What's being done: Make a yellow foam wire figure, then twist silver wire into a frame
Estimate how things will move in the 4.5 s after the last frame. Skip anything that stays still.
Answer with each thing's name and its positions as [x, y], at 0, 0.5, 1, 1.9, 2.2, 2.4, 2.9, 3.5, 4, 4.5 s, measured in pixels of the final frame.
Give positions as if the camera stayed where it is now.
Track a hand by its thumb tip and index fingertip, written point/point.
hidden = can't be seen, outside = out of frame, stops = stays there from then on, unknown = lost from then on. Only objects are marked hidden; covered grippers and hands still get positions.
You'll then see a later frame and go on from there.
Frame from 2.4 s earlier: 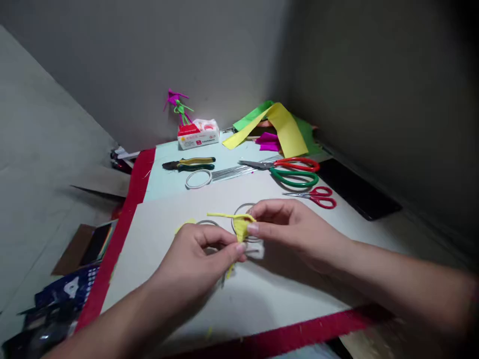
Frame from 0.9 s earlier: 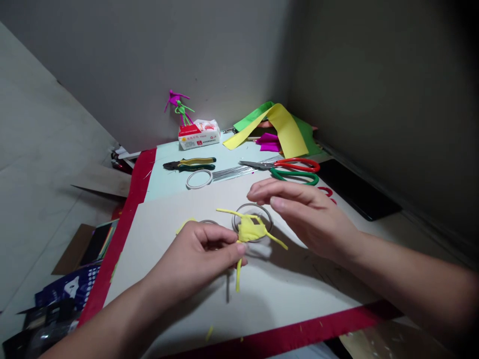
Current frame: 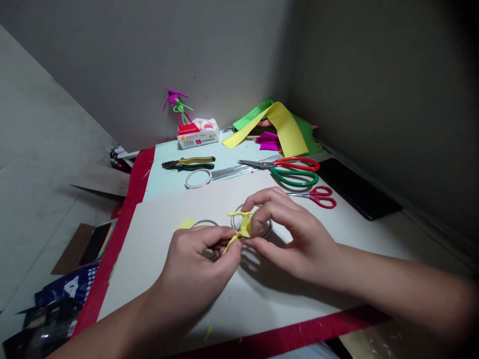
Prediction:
yellow foam wire figure: [244, 228] [245, 228] [243, 230] [249, 226] [248, 257] stops
thin white tape roll: [251, 222] [251, 222] [251, 222] [251, 222] [251, 222] [247, 222] [225, 214] [223, 227] [219, 237] [219, 231]
left hand: [238, 240]/[243, 250] [239, 239]/[244, 246] [244, 244]/[250, 251] [234, 228]/[228, 257] [217, 219]/[218, 222] [215, 218]/[215, 219] [217, 212]/[220, 225] [239, 252]/[235, 273] [242, 264]/[238, 274] [241, 249]/[239, 275]
right hand: [254, 238]/[257, 239] [249, 233]/[250, 222] [254, 236]/[251, 239] [251, 217]/[252, 214] [250, 237]/[244, 240] [264, 229]/[259, 237] [255, 228]/[244, 230] [246, 229]/[236, 202] [244, 244]/[244, 232] [247, 242]/[239, 233]

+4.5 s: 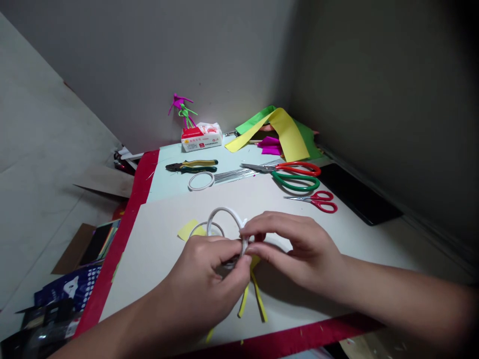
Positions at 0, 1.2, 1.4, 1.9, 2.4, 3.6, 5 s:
yellow foam wire figure: [253, 266] [253, 266] [253, 266] [253, 266] [243, 228] [247, 243] [232, 218]
thin white tape roll: [227, 235] [230, 248] [240, 242] [266, 213] [278, 220] stops
left hand: [246, 254]/[243, 280] [227, 255]/[210, 290] [228, 252]/[222, 291] [223, 213]/[226, 236] [198, 206]/[200, 227] [258, 253]/[249, 294] [233, 233]/[238, 261]
right hand: [253, 247]/[245, 238] [280, 270]/[283, 276] [262, 251]/[260, 231] [267, 205]/[265, 189] [267, 234]/[269, 226] [267, 254]/[269, 246] [261, 246]/[249, 238]

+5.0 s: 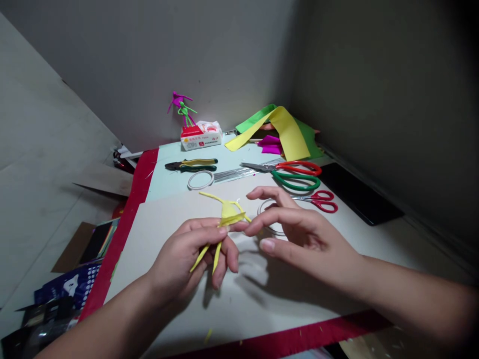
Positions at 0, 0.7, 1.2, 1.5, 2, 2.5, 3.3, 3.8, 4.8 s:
yellow foam wire figure: [231, 215] [216, 217] [217, 220] [219, 222] [243, 236] [251, 256] [249, 256] [248, 255] [258, 247]
left hand: [232, 230]/[237, 258] [232, 234]/[228, 253] [237, 240]/[234, 254] [241, 237]/[240, 248] [257, 240]/[255, 284] [257, 265]/[258, 306] [256, 261]/[254, 302] [249, 260]/[249, 297] [257, 258]/[256, 284]
right hand: [260, 243]/[248, 235] [253, 251]/[240, 235] [247, 238]/[250, 239] [254, 240]/[258, 243] [271, 225]/[276, 228] [264, 251]/[262, 259] [263, 250]/[260, 253] [260, 242]/[263, 247] [259, 239]/[262, 232]

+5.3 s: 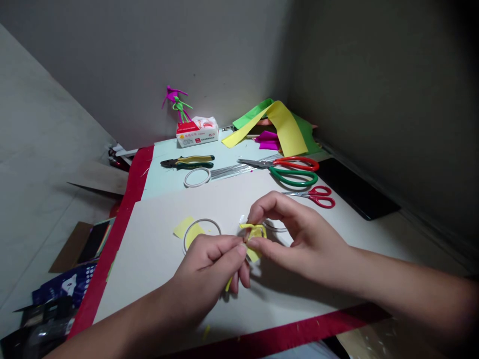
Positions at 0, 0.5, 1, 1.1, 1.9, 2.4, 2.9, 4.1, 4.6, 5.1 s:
yellow foam wire figure: [253, 239] [247, 232] stops
left hand: [246, 243]/[248, 282] [239, 243]/[242, 274] [241, 245]/[244, 268] [240, 245]/[245, 268] stops
right hand: [253, 236]/[254, 224] [254, 235]/[254, 239] stops

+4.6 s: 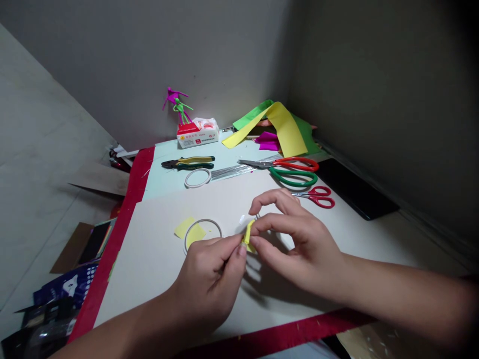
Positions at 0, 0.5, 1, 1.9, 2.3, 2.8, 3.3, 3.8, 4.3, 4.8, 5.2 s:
yellow foam wire figure: [249, 237] [249, 236] [248, 238] [246, 236] [249, 238] [248, 240] [254, 238] [255, 245] [252, 247] [220, 212] [222, 205]
small red scissors: [314, 196] [314, 196] [314, 196] [314, 196] [314, 196] [314, 196] [314, 196] [314, 196] [314, 196] [314, 196] [325, 208]
left hand: [244, 250]/[247, 274] [243, 247]/[247, 273] [242, 244]/[246, 279] [240, 238]/[244, 283] [239, 237]/[246, 284] [236, 235]/[245, 283] [239, 232]/[249, 288] [243, 240]/[251, 296] [250, 249]/[265, 271] [218, 222]/[227, 237] [219, 223]/[229, 234]
right hand: [258, 235]/[253, 243] [255, 236]/[253, 243] [258, 236]/[256, 243] [273, 260]/[272, 268] [264, 225]/[258, 229] [255, 268]/[267, 246] [249, 244]/[249, 204] [256, 231]/[249, 207] [262, 232]/[254, 216] unknown

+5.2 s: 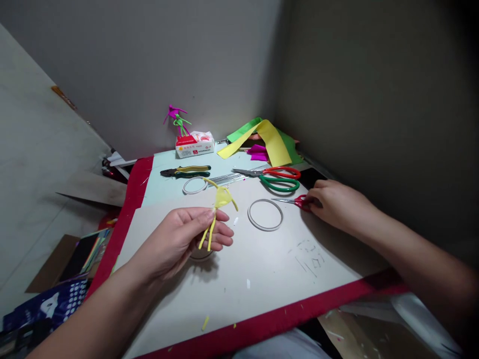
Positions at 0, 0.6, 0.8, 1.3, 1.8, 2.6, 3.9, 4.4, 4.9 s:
yellow foam wire figure: [222, 198] [221, 198] [229, 203] [231, 210] [216, 198] [220, 204] [218, 203] [221, 206] [223, 209]
small red scissors: [299, 201] [290, 182] [266, 180] [261, 180] [249, 207] [250, 208] [250, 210] [253, 208] [249, 211]
left hand: [221, 212]/[228, 221] [220, 211]/[226, 221] [228, 215]/[232, 227] [232, 216]/[237, 235] [220, 204]/[227, 211] [220, 210]/[229, 221] [219, 209]/[227, 221] [218, 214]/[231, 217] [223, 215]/[233, 227]
right hand: [311, 202]/[309, 206] [282, 197]/[284, 205] [255, 205]/[260, 194] [257, 198]/[260, 202] [258, 229]/[273, 230] [259, 225]/[268, 227] [260, 227]/[269, 228] [263, 226]/[273, 227] [259, 227]/[268, 229]

